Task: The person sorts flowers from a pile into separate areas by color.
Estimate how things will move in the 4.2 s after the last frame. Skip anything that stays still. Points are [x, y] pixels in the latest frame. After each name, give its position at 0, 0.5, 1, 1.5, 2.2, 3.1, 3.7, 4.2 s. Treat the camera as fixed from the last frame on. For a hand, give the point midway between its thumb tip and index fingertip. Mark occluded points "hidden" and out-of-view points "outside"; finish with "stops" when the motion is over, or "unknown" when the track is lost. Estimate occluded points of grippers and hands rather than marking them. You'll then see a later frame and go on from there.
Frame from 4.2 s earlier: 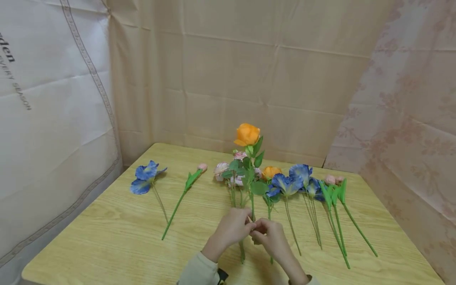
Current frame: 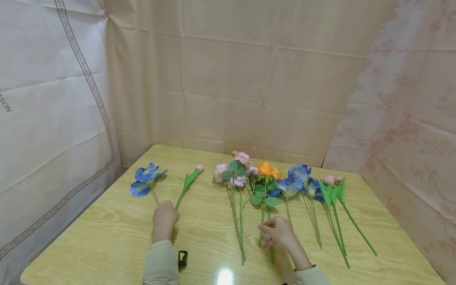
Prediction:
pink tulip: [184, 192] [186, 180] [210, 176] [233, 179] [248, 182] [254, 184] [274, 183] [296, 185]
left hand: [173, 216] [178, 214] [207, 210] [229, 217] [246, 223] stops
right hand: [260, 227] [259, 227] [257, 227] [255, 222] [244, 228] [249, 230] [271, 225] [295, 224]

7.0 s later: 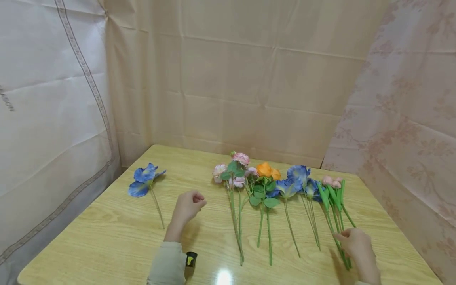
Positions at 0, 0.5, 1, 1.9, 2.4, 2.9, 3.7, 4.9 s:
blue iris: [149, 185] [149, 185] [149, 185] [166, 174] [175, 168] [200, 163] [255, 176] [282, 182]
left hand: [206, 201] [166, 198] [159, 209] unknown
right hand: [338, 237] [334, 233] [330, 233] [329, 234] [326, 232] [322, 231] [265, 232] [275, 234]

